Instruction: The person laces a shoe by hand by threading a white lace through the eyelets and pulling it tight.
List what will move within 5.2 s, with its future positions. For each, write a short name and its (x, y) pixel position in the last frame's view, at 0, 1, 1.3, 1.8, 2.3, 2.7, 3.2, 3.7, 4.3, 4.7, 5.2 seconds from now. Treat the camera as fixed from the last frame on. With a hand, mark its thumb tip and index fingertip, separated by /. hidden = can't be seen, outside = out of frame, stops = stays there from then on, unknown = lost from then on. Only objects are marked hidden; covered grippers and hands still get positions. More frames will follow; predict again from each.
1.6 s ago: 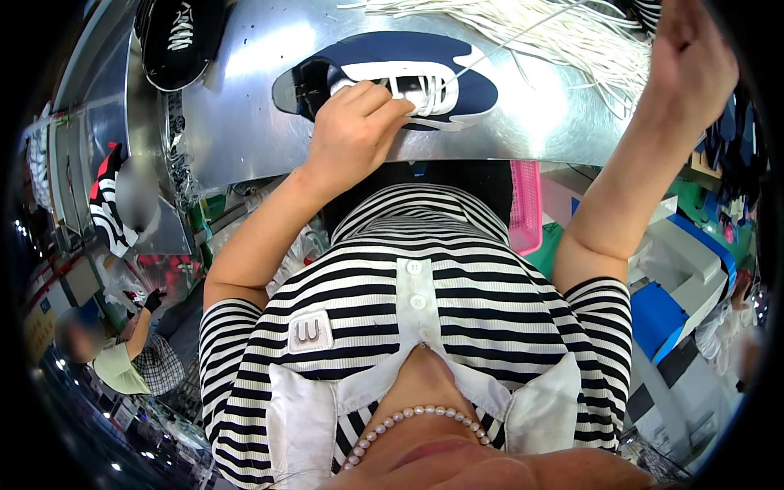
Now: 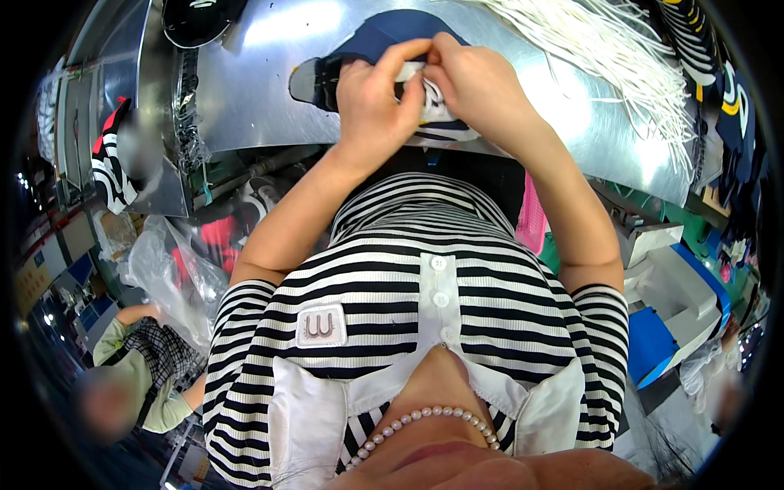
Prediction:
navy and white shoe upper: (392, 67) (419, 67) (426, 75) (434, 60) (425, 58) (425, 61) (430, 62) (432, 71) (454, 107) (471, 119) (466, 130)
white shoelace: (432, 98) (457, 74) (443, 73) (457, 61) (457, 60) (450, 59) (462, 63) (466, 73) (475, 127) (475, 163) (487, 159)
small lacing hook tool: hidden (509, 56) (465, 82) (448, 139) (478, 101) (480, 76) (473, 103) (534, 107) hidden hidden hidden
left hand: (416, 78)/(422, 51) (432, 86)/(445, 50) (439, 74)/(450, 41) (437, 31)/(434, 15) (422, 86)/(420, 67) (437, 90)/(423, 69) (433, 94)/(427, 71) (440, 106)/(441, 84) (414, 137)/(429, 114) (416, 119)/(407, 47) (408, 123)/(430, 104)
right hand: (433, 70)/(439, 63) (480, 53)/(488, 35) (454, 82)/(447, 65) (421, 136)/(416, 123) (449, 100)/(456, 99) (448, 69)/(453, 69) (458, 104)/(468, 107) (504, 102)/(511, 89) (545, 94)/(533, 86) (513, 124)/(495, 99) (509, 149)/(490, 130)

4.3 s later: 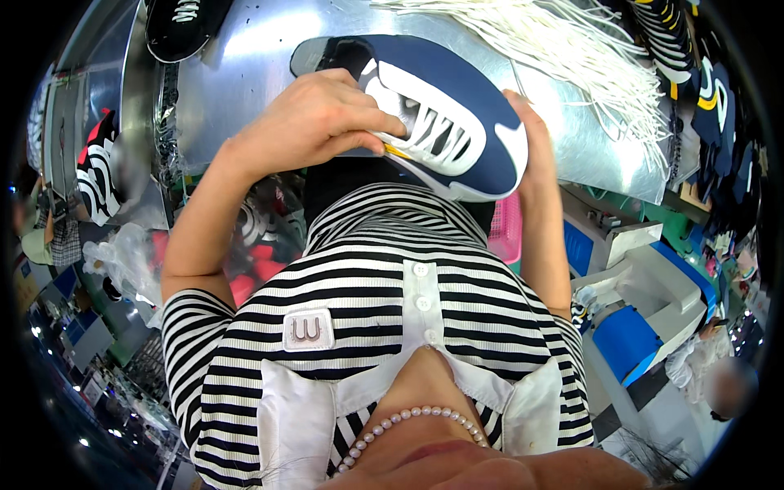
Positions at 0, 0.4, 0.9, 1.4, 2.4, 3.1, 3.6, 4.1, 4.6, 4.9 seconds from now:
navy and white shoe upper: (416, 116) (432, 127) (429, 138) (365, 107) (190, 6) (184, 11) stops
navy and white shoe upper: hidden hidden hidden hidden outside outside outside (353, 43) (323, 89) (340, 67)
white shoelace: (437, 135) (437, 169) (451, 165) (402, 111) hidden (183, 6) stops
white shoelace: hidden hidden hidden hidden hidden (586, 14) (712, 75) (511, 151) (401, 83) (414, 86)
small lacing hook tool: hidden hidden hidden (494, 126) (462, 45) hidden hidden (602, 157) (425, 68) (440, 54)
left hand: (378, 147)/(392, 124) (378, 130)/(368, 60) (371, 134)/(396, 115) (334, 97)/(360, 84) (222, 35)/(215, 23) outside outside (387, 87)/(382, 57) (357, 46)/(364, 81) (366, 37)/(391, 61)
right hand: (511, 100)/(499, 93) (477, 131)/(460, 107) (475, 156)/(456, 138) (460, 120)/(463, 107) (434, 48)/(431, 35) (597, 13)/(599, 12) unknown

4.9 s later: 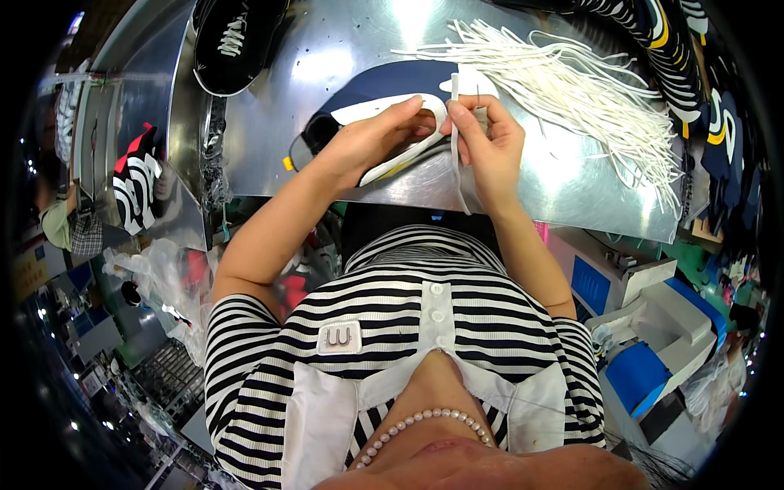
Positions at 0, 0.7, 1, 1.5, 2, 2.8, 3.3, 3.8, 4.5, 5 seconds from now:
navy and white shoe upper: (386, 120) (401, 127) (391, 137) (391, 122) (379, 116) (394, 121) (398, 121) (411, 131) (401, 128) (395, 118)
white shoelace: (456, 147) (439, 179) (436, 176) (429, 164) (439, 154) (466, 118) (447, 100) (440, 112) (451, 186) (445, 163)
small lacing hook tool: (479, 119) (460, 142) (459, 136) (533, 122) (508, 131) (503, 138) (465, 109) (456, 144) (561, 116) (510, 121)
left hand: (414, 98)/(433, 119) (426, 131)/(435, 126) (429, 140)/(427, 125) (412, 117)/(421, 121) (404, 143)/(398, 125) (413, 137)/(410, 122) (435, 128)/(419, 124) (430, 133)/(421, 127) (398, 166)/(422, 154) (428, 140)/(425, 141)
right hand: (453, 110)/(449, 110) (455, 145)/(458, 135) (452, 138)/(458, 125) (487, 133)/(508, 104) (469, 126)/(475, 117) (475, 146)/(474, 137) (445, 108)/(453, 95) (454, 147)/(460, 145) (524, 120)/(534, 106) (468, 131)/(495, 94)

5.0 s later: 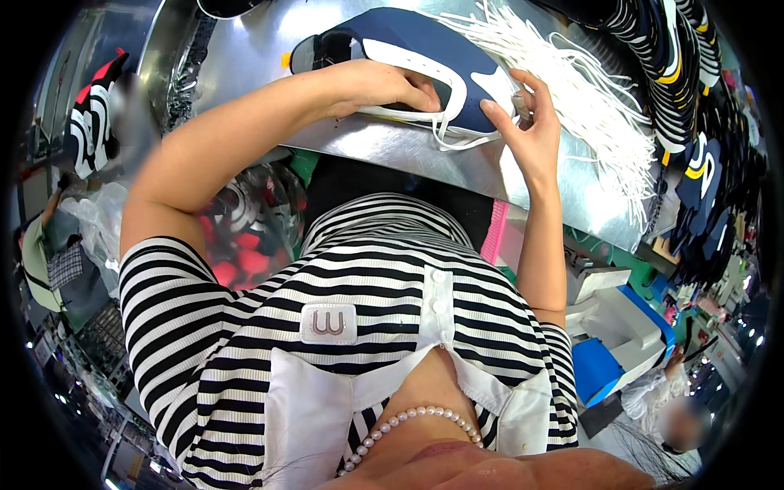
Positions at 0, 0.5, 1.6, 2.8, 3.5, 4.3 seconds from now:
navy and white shoe upper: (410, 73) (427, 70) (485, 100) (424, 92) (430, 88) (425, 97)
white shoelace: (446, 132) (449, 121) (493, 120) (456, 138) (454, 131) (492, 107)
small lacing hook tool: (522, 107) (531, 107) (556, 129) (484, 115) (503, 89) hidden
left hand: (436, 105)/(427, 106) (441, 83)/(441, 77) (474, 87)/(475, 78) (448, 97)/(436, 94) (446, 92)/(440, 107) (372, 92)/(367, 79)
right hand: (480, 105)/(510, 78) (493, 101)/(508, 99) (526, 111)/(533, 106) (474, 112)/(482, 103) (491, 89)/(488, 82) (482, 65)/(486, 58)

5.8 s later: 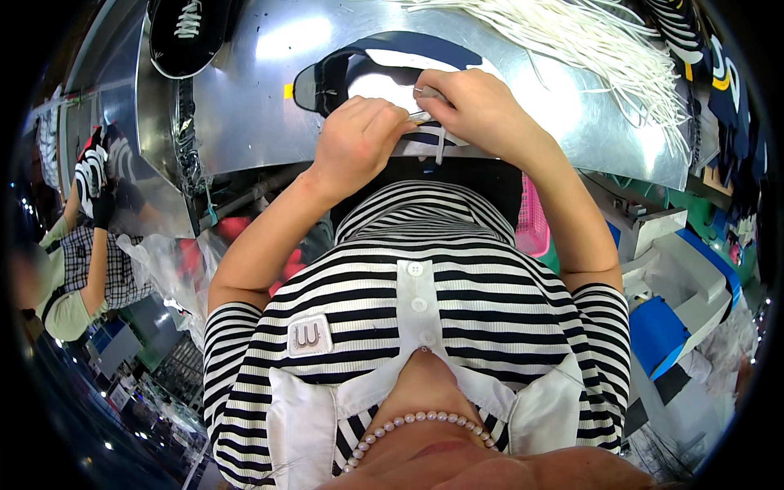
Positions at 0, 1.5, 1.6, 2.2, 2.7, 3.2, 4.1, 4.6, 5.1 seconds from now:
navy and white shoe upper: (394, 86) (391, 94) (394, 93) (402, 79) (410, 66) (407, 60) (404, 58) (395, 73) (399, 80)
white shoelace: (439, 135) (434, 121) (435, 122) (445, 89) (452, 95) (453, 52) (453, 52) (453, 62) (429, 112)
small lacing hook tool: (428, 93) hidden hidden (486, 79) (473, 119) (485, 61) (464, 101) (442, 92) (430, 79)
left hand: (409, 124)/(403, 117) (407, 97)/(402, 62) (409, 99)/(406, 66) (407, 72)/(403, 41) (430, 94)/(428, 74) (427, 88)/(422, 61) (438, 91)/(421, 75) (431, 100)/(427, 88) (412, 106)/(416, 101)
right hand: (422, 101)/(417, 94) (431, 90)/(443, 70) (427, 94)/(439, 68) (471, 81)/(478, 70) (441, 128)/(447, 133) (457, 55)/(458, 48) (462, 100)/(467, 101) (436, 89)/(452, 86) (432, 88)/(431, 76)

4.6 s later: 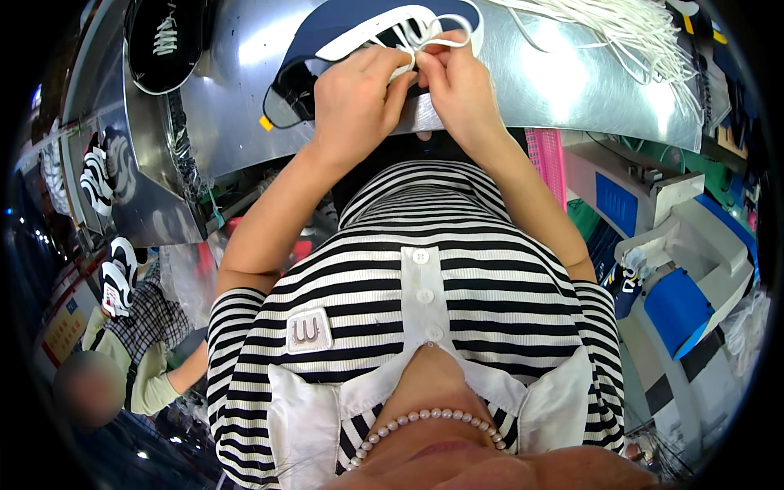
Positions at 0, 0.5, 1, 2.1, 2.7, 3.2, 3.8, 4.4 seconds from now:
navy and white shoe upper: (368, 55) (373, 62) (377, 66) (370, 78) (359, 70) (362, 69) (382, 63) (370, 54)
white shoelace: (429, 34) (410, 90) hidden (407, 85) (389, 69) (396, 76) (397, 58) (408, 52)
small lacing hook tool: (423, 67) (406, 56) hidden (447, 67) (445, 49) (444, 35) (431, 94) (451, 88)
left hand: (411, 77)/(404, 65) (390, 86)/(393, 80) (398, 95)/(397, 77) (390, 70)/(372, 35) (369, 56)/(362, 24) (385, 79)/(379, 28) (377, 37)/(372, 14) (367, 89)/(356, 55)
right hand: (415, 65)/(434, 60) (409, 64)/(407, 52) unknown

